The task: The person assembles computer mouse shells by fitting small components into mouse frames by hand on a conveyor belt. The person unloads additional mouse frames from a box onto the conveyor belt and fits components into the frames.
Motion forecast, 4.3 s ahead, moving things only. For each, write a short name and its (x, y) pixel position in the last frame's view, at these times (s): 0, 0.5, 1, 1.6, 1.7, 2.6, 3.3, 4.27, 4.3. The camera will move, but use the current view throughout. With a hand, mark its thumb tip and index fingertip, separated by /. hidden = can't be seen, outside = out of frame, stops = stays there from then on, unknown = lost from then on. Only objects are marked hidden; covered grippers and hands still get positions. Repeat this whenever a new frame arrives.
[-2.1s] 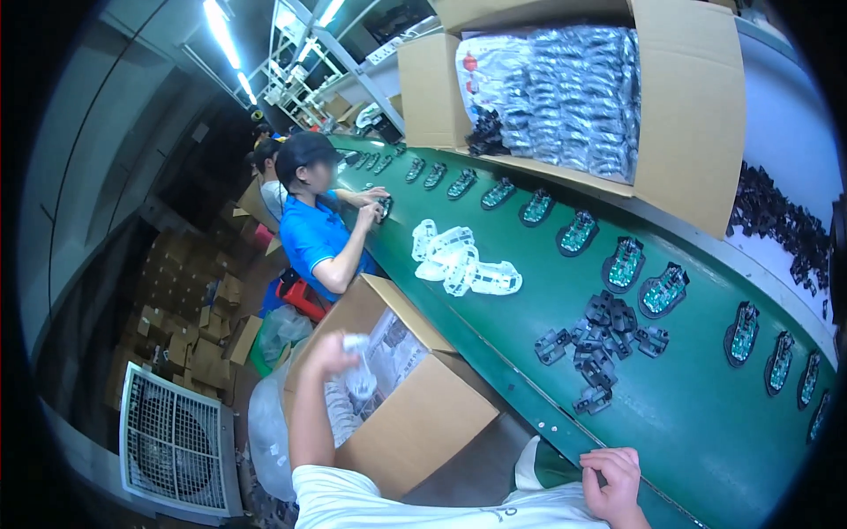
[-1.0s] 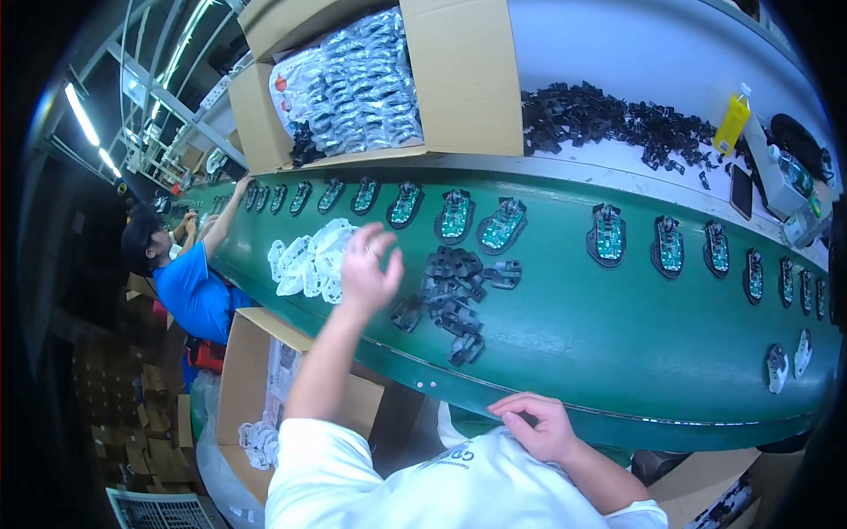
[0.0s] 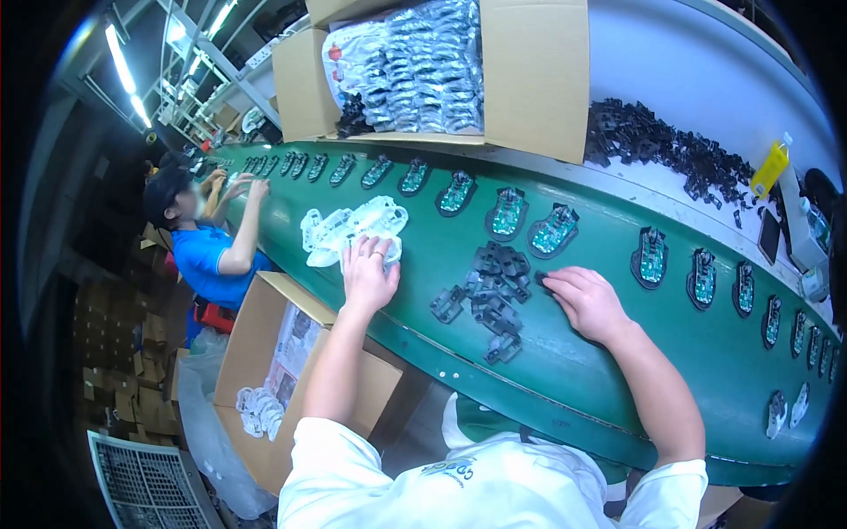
white mouse frame: (379, 249) (441, 216) (635, 305) (634, 322) (631, 323) (627, 327) (623, 349) (610, 350) (610, 351)
black mouse button cover: (544, 280) (640, 336) (689, 314) (656, 326) (655, 327) (655, 333) (641, 354) (629, 349) (628, 349)
left hand: (394, 265)/(387, 242) (438, 232)/(438, 218) (613, 306)/(614, 289) (613, 336)/(623, 305) (613, 336)/(621, 306) (610, 331)/(617, 305) (617, 350)/(631, 338) (611, 339)/(620, 343) (609, 339)/(618, 345)
right hand: (557, 296)/(549, 282) (634, 342)/(640, 314) (678, 332)/(699, 298) (637, 345)/(668, 310) (637, 346)/(667, 312) (635, 345)/(644, 313) (616, 368)/(660, 301) (606, 371)/(620, 328) (605, 370)/(619, 328)

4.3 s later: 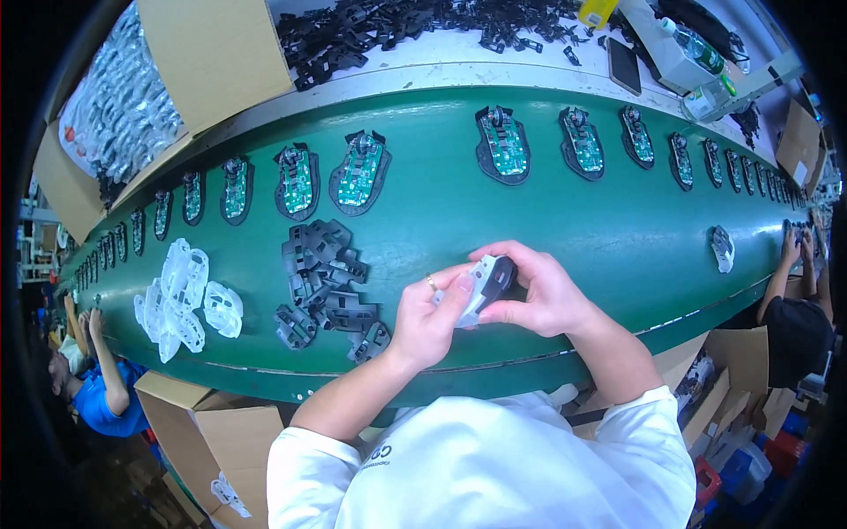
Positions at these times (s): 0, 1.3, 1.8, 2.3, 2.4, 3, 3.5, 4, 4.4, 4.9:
white mouse frame: (476, 291) (470, 280) (430, 244) (436, 262) (428, 274) (434, 299) (436, 292) (438, 300) (418, 287) (416, 285)
black mouse button cover: (499, 279) (489, 252) (459, 206) (468, 215) hidden hidden hidden hidden hidden hidden
small black plastic insert: hidden hidden (514, 46) (537, 125) (501, 203) (434, 298) (431, 291) (435, 295) (416, 283) (413, 279)
left hand: (467, 280)/(485, 272) (483, 291)/(451, 229) (446, 256)/(400, 199) (462, 288)/(422, 213) (402, 260)/(434, 234) (414, 265)/(453, 254) (423, 264)/(452, 253) (425, 279)/(449, 255) (383, 274)/(413, 228) (391, 284)/(401, 228)
right hand: (482, 320)/(474, 258) (503, 291)/(513, 265) (516, 55)/(519, 46) (542, 125)/(543, 108) (510, 198)/(513, 183) (458, 319)/(457, 310) (457, 288)/(451, 285) (449, 291)/(443, 285) (432, 306)/(425, 237) (415, 292)/(410, 254)

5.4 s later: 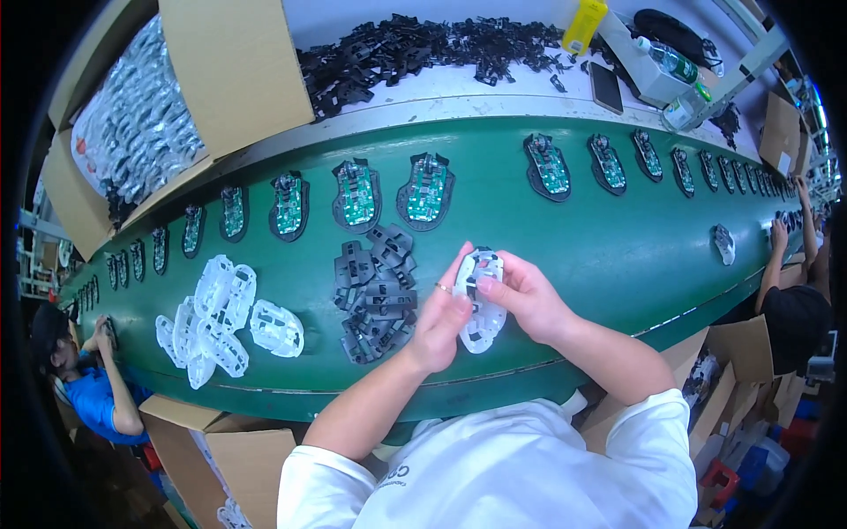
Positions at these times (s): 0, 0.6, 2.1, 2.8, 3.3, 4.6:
white mouse frame: (479, 300) (618, 228) (710, 232) stops
white mouse frame: (277, 328) (277, 328) (381, 294) (539, 249) (546, 269) (593, 294)
black mouse button cover: hidden hidden (607, 230) (602, 238) (578, 259) (604, 293)
left hand: (460, 295)/(468, 248) (486, 314)/(477, 271) (433, 306)/(414, 256) (527, 241)/(526, 214) (557, 273)/(546, 232) (597, 284)/(579, 293)
right hand: (481, 281)/(469, 270) (629, 217)/(631, 202) (624, 239)/(606, 219) (616, 246)/(602, 216) (581, 274)/(572, 231) (594, 305)/(587, 273)

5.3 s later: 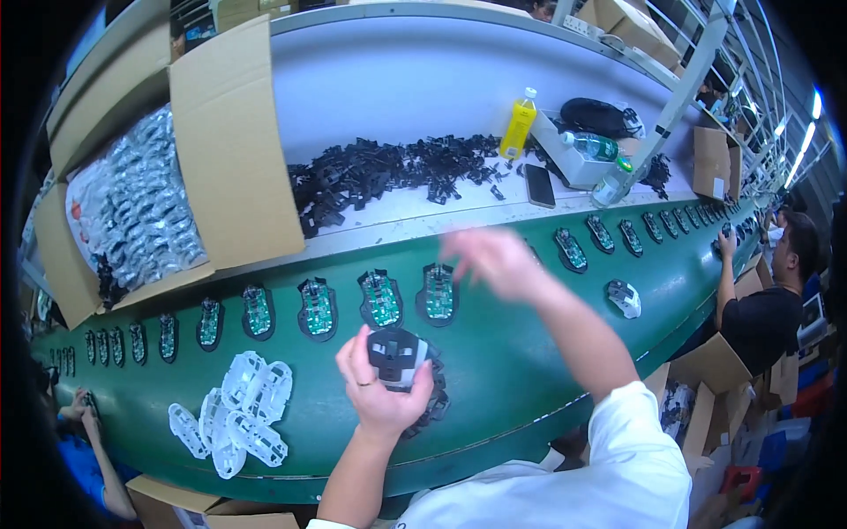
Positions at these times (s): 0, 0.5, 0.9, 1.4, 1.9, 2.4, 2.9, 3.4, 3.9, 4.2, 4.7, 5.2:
white mouse frame: (398, 362) (385, 373) (408, 360) (438, 373) (438, 375) (423, 373) (426, 379) (426, 381) (427, 382) (466, 375) (570, 318) (614, 309)
black mouse button cover: (393, 349) (384, 355) (402, 319) (439, 338) (443, 344) (420, 333) (428, 343) (432, 346) (433, 346) (476, 343) (567, 310) hidden
small black plastic insert: hidden (495, 188) (455, 357) (436, 372) (435, 375) (411, 373) (417, 381) (415, 381) hidden hidden hidden hidden
white mouse frame: (273, 393) (273, 393) (273, 393) (273, 393) (273, 393) (273, 393) (273, 393) (273, 393) (273, 393) (273, 393) (273, 393) (285, 377)
left hand: (422, 364)/(361, 328) (426, 376)/(361, 333) (385, 356)/(412, 318) (431, 383)/(418, 326) (433, 387)/(424, 335) (387, 366)/(407, 323) (398, 387)/(410, 328) (397, 387)/(410, 335) (428, 402)/(421, 345) (441, 399)/(423, 352) (323, 387)/(303, 351) (298, 392)/(297, 370)
right hand: (461, 245)/(444, 248) (498, 198)/(495, 194) (462, 361)/(458, 342) (447, 373)/(452, 371) (439, 375)/(446, 372) (442, 372)/(446, 333) (425, 395)/(413, 362) (427, 394)/(414, 362) (437, 376)/(417, 360) (469, 355)/(461, 344) (550, 340)/(575, 305) (422, 209)/(418, 203)

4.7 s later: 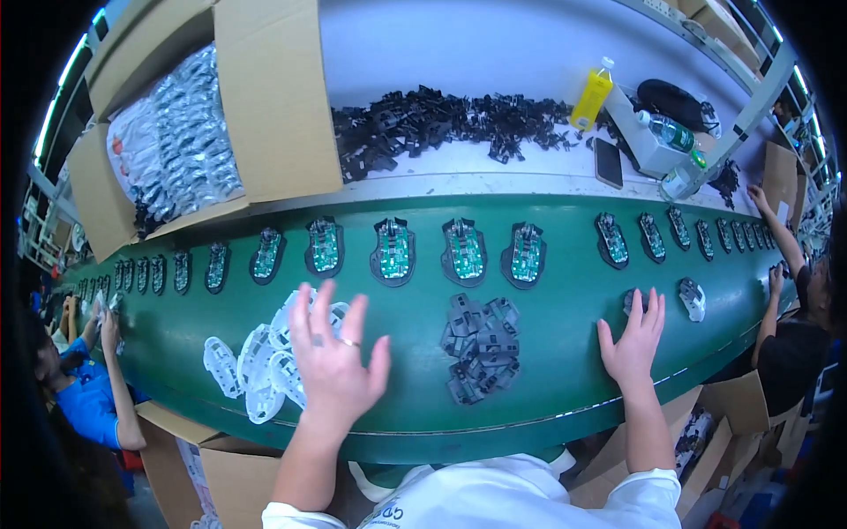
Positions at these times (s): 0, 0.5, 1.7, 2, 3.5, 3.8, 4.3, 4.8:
white mouse frame: (634, 304) (677, 304) stops
black mouse button cover: (631, 295) hidden (671, 293) stops
white mouse frame: (337, 319) (336, 325) (366, 396) (406, 356) (516, 353) (527, 351) (527, 360) (519, 366)
small black plastic insert: hidden hidden (547, 159) (583, 193) (524, 354) (530, 349) (522, 357) (512, 360)
left hand: (377, 342)/(362, 303) (346, 342)/(348, 318) (340, 413)/(328, 360) (400, 377)/(370, 304) (509, 371)/(498, 317) (513, 364)/(514, 318) (517, 373)/(505, 312) (506, 376)/(497, 311)
right hand: (609, 323)/(641, 292) (499, 164)/(494, 157) (550, 173)/(548, 161) (584, 204)/(579, 185) (528, 354)/(533, 344) (539, 354)/(544, 348) (528, 365)/(533, 351) (519, 376)/(503, 344)

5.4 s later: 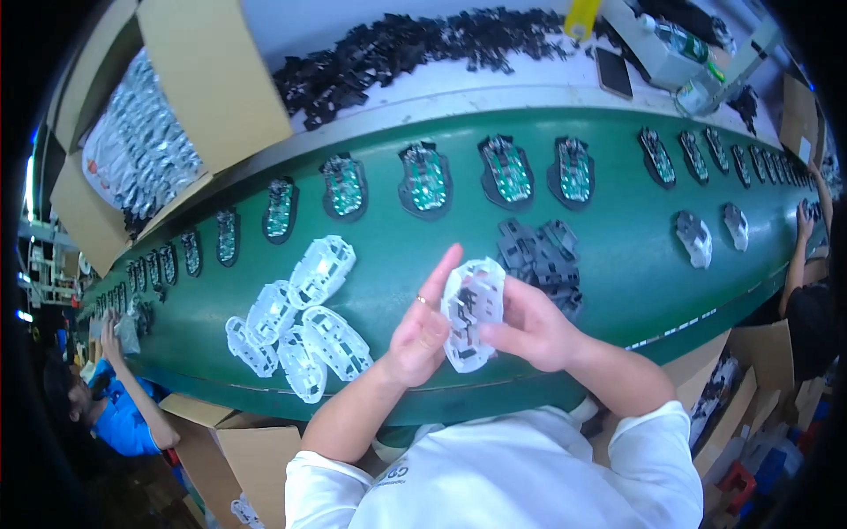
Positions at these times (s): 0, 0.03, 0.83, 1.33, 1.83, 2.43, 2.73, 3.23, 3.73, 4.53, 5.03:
bunch of white mouse frames: (302, 321) (302, 321) (302, 321) (293, 341) (278, 343) (222, 317) stops
white mouse frame: (471, 315) (472, 316) (473, 294) (424, 346) (380, 390) (362, 274) (391, 258) (394, 245) (379, 247) (399, 263) (399, 276)
black mouse button cover: hidden hidden hidden hidden hidden hidden (391, 77) (429, 150) (446, 258) (423, 262) (424, 268)
left hand: (439, 324)/(451, 248) (438, 324)/(451, 249) (487, 320)/(444, 254) (471, 329)/(454, 291) (408, 410)/(365, 370) (384, 299)/(350, 253) (418, 273)/(385, 234) (408, 267)/(397, 230) (356, 247)/(376, 224) (423, 284)/(396, 240) (414, 292)/(401, 254)
right hand: (482, 325)/(462, 284) (486, 325)/(463, 285) (373, 259)/(346, 230) (340, 309)/(300, 284) (323, 356)/(274, 299) (357, 119)/(342, 108) (397, 84)/(389, 70) (451, 130)/(445, 142) (487, 303)/(462, 265) (427, 298)/(427, 244) (426, 305)/(429, 250)

